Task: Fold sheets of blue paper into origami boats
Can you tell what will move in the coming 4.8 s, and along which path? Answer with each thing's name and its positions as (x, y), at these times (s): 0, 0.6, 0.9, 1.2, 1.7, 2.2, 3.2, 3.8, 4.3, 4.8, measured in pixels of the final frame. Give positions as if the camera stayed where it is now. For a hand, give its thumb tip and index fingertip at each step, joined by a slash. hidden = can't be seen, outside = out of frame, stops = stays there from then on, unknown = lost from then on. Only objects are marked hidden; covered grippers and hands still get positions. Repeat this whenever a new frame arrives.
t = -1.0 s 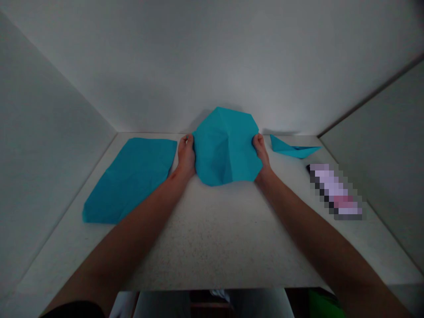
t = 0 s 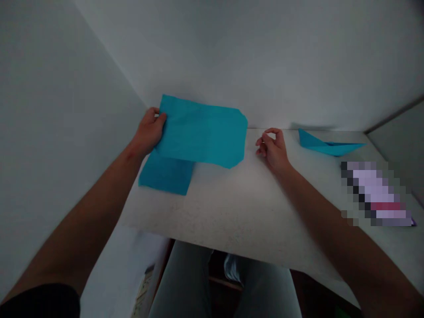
creased blue paper sheet: (201, 133) (172, 161) (176, 158) (168, 164) (161, 165) (159, 168) stops
blue origami boat paper: (328, 147) (328, 147) (328, 147) (328, 147) (328, 147) (328, 147) (237, 140) (244, 146) (244, 159) (244, 148)
left hand: (166, 112)/(163, 115) (130, 183)/(99, 175) (178, 165)/(173, 152) (177, 172)/(173, 161) (195, 145)/(177, 137) (223, 132)/(213, 117) (239, 145)/(239, 143) (237, 147)/(237, 140) (243, 146)/(244, 137) (236, 142)/(235, 142)
right hand: (258, 131)/(263, 133) (252, 136)/(258, 133) (250, 136)/(255, 136) (249, 138)/(252, 138) (249, 138)/(251, 141) (245, 140)/(246, 141) (241, 153)/(240, 148) (249, 140)/(247, 139) (246, 140)/(244, 147) (252, 142)/(261, 141)

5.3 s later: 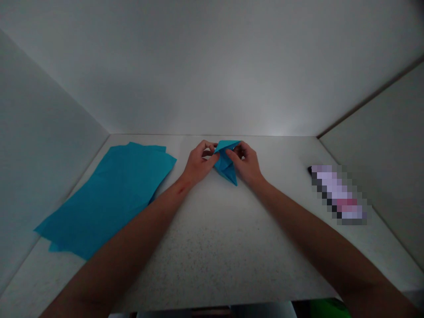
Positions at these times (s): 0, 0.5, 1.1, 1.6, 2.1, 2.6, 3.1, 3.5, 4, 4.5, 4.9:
blue origami boat paper: (227, 161) (228, 157) (226, 157) (232, 159) (222, 150) (223, 156) (223, 158) (223, 163) (221, 166) (220, 166) (220, 162)
left hand: (218, 154)/(211, 153) (220, 157)/(212, 155) (223, 164)/(224, 153) (230, 166)/(229, 139) (207, 142)/(203, 137) (211, 149)/(209, 140) (215, 150)/(213, 142) (213, 146)/(210, 142) (219, 151)/(217, 149) (211, 138)/(209, 143) (191, 131)/(196, 141)
right hand: (225, 150)/(228, 151) (228, 150)/(233, 154) (233, 146)/(232, 149) (234, 145)/(233, 152) (233, 151)/(235, 159) (242, 142)/(245, 149) (230, 145)/(232, 143) (228, 146)/(227, 149) (225, 152)/(224, 151) (226, 149)/(226, 150) (239, 140)/(237, 138)

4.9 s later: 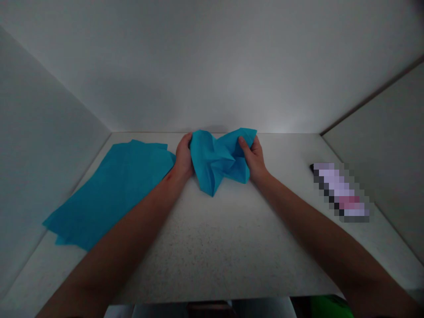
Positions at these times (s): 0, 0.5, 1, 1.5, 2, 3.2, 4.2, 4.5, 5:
blue origami boat paper: (221, 159) (225, 150) (249, 149) (247, 161) (226, 162) (210, 182) (210, 189) (216, 196) (214, 193)
left hand: (192, 129)/(197, 138) (186, 125)/(190, 136) (225, 152)/(220, 146) (221, 144)/(216, 152) (191, 150)/(186, 148) (211, 200)/(182, 179) (253, 237)/(253, 211) (250, 230)/(247, 205) (200, 200)/(179, 179)
right hand: (240, 137)/(238, 136) (249, 133)/(242, 130) (265, 130)/(261, 127) (265, 143)/(259, 141) (266, 146)/(257, 145) (246, 161)/(239, 158) stops

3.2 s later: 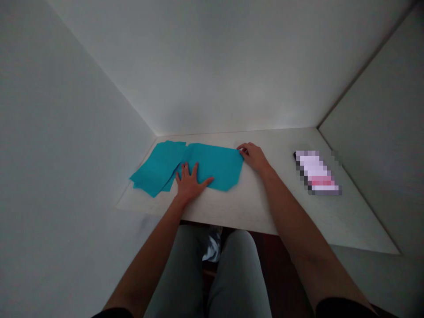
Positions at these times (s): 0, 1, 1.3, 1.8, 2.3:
blue origami boat paper: (212, 166) (210, 169) (213, 173) (214, 174) (220, 174)
left hand: (210, 176)/(194, 164) (235, 201)/(239, 185) (226, 189)/(231, 178) (204, 176)/(192, 163) (187, 167)/(183, 158)

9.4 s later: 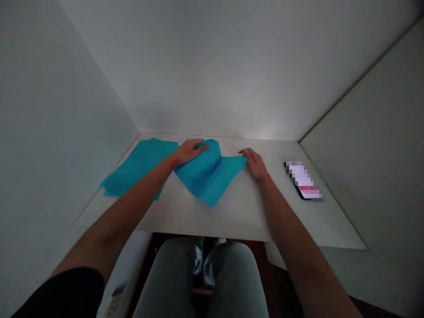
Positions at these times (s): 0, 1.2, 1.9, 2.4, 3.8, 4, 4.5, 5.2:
blue origami boat paper: (209, 172) (222, 150) (224, 147) (220, 158) (222, 148) (219, 153) (220, 155) (224, 145)
left hand: (210, 147)/(206, 150) (207, 141)/(207, 140) (202, 142)/(201, 142) (208, 146)/(204, 141) (209, 146)/(204, 144) (212, 150)/(211, 148) (212, 156)/(214, 149) (211, 157)/(213, 142)
right hand: (244, 151)/(238, 156) (235, 144)/(235, 141) (240, 145)/(241, 147) (233, 149)/(236, 139) (235, 145)/(239, 142) (234, 148)/(233, 147) (230, 153)/(229, 150) (233, 152)/(235, 139)

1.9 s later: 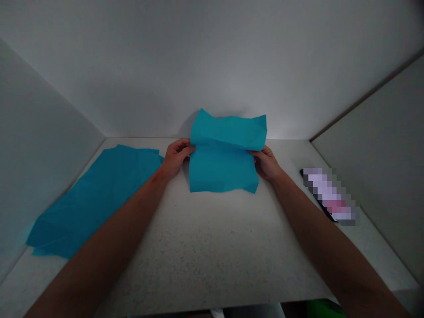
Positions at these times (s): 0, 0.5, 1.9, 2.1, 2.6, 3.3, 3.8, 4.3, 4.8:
blue origami boat paper: (225, 152) (221, 166) (222, 154) (219, 160) (220, 163) (225, 148) (222, 151) stops
left hand: (196, 148)/(194, 146) (204, 153)/(198, 144) (206, 155)/(198, 150) (211, 160)/(208, 154) (211, 166)/(212, 155) (209, 168)/(209, 146) (209, 161)/(207, 148) (204, 149)/(201, 145) (202, 150)/(202, 148)
right hand: (247, 150)/(247, 151) (240, 157)/(240, 141) (242, 151)/(244, 145) (240, 154)/(238, 152) (235, 162)/(232, 156) (240, 160)/(238, 141) (239, 153)/(238, 153) (242, 149)/(242, 141) (242, 152)/(244, 152)

